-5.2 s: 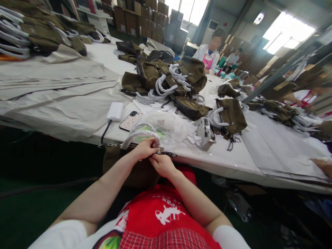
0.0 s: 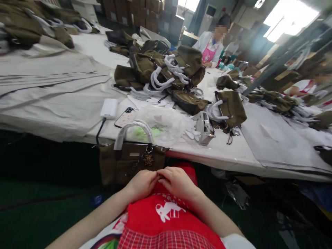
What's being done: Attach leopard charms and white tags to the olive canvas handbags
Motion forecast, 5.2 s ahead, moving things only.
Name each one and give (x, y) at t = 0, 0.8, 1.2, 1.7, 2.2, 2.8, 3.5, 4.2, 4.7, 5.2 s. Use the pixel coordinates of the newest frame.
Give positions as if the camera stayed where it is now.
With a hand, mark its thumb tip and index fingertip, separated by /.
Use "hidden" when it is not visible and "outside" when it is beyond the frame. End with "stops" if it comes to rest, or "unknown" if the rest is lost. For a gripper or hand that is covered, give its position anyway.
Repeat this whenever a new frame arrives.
left hand: (159, 176)/(159, 182) (147, 156)/(145, 156) (148, 157)/(148, 155) (146, 158)/(147, 155) (145, 156)/(147, 154) (146, 156)/(148, 156) (144, 155)/(145, 153) stops
right hand: (162, 180)/(157, 174) (150, 160)/(149, 162) (156, 156)/(153, 158) (156, 159)/(154, 162) (155, 158)/(152, 160) (153, 157)/(150, 159) stops

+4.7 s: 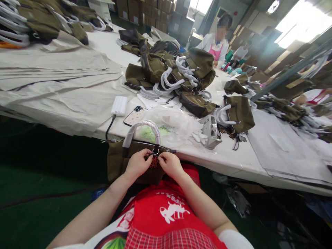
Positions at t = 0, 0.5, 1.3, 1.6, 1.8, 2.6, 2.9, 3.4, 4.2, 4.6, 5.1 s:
left hand: (152, 156)/(152, 155) (152, 156)/(152, 155) (155, 150)/(154, 154) (154, 149)/(153, 154) (150, 147)/(150, 151) (151, 149)/(151, 149) (150, 155)/(153, 154) (148, 151)/(147, 156) (149, 149)/(149, 153) stops
right hand: (160, 158)/(158, 161) (158, 158)/(156, 161) (160, 156)/(157, 158) (161, 154)/(158, 157) (160, 154)/(158, 154) (159, 155)/(156, 156) stops

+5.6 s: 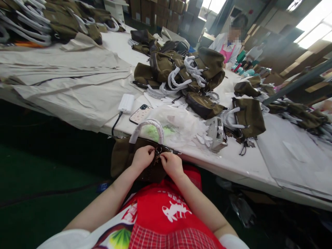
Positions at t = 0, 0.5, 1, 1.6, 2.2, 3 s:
left hand: (154, 151)/(156, 151) (155, 151)/(157, 152) (152, 147)/(152, 146) (155, 152)/(157, 152) (159, 151)/(158, 151) (162, 151)/(161, 152)
right hand: (162, 157)/(159, 157) (162, 156)/(160, 156) (161, 156)/(159, 156) (163, 153)/(160, 153) (161, 148)/(160, 150) (166, 153)/(162, 155)

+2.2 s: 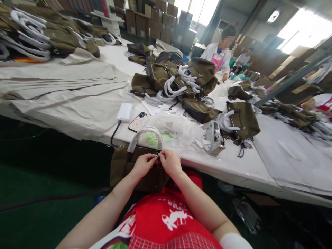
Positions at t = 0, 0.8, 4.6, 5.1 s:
left hand: (158, 158)/(158, 159) (162, 158)/(161, 159) (165, 138)/(161, 131) unknown
right hand: (160, 154)/(159, 157) (166, 160)/(162, 162) (227, 123)/(229, 122) unknown

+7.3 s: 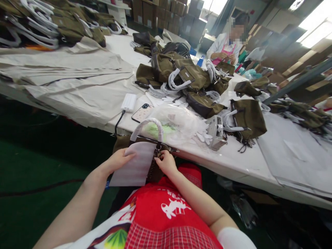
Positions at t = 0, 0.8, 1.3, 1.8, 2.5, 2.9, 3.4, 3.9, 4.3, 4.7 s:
leopard charm with dark cords: (158, 157) (154, 158) (155, 156) (155, 157) (151, 164) (147, 165) (142, 167) (141, 166) (144, 166) (146, 166)
thin white wrapping sheet: (133, 165) (146, 168) (146, 166) (149, 168) (150, 171) (153, 173) (142, 168) (141, 170) (142, 172) (144, 173)
left hand: (138, 154)/(136, 155) (148, 154)/(151, 156) (149, 150)/(155, 154) (158, 154)/(157, 151) (155, 154)/(155, 151) (157, 158)/(158, 151) (155, 153)/(155, 148) (153, 149)/(152, 151) (155, 147)/(155, 147) (156, 147)/(156, 144)
right hand: (155, 159)/(159, 155) (155, 157)/(156, 155) (153, 158)/(156, 156) (161, 158)/(163, 156) (155, 155)/(157, 160) (156, 149)/(155, 157) stops

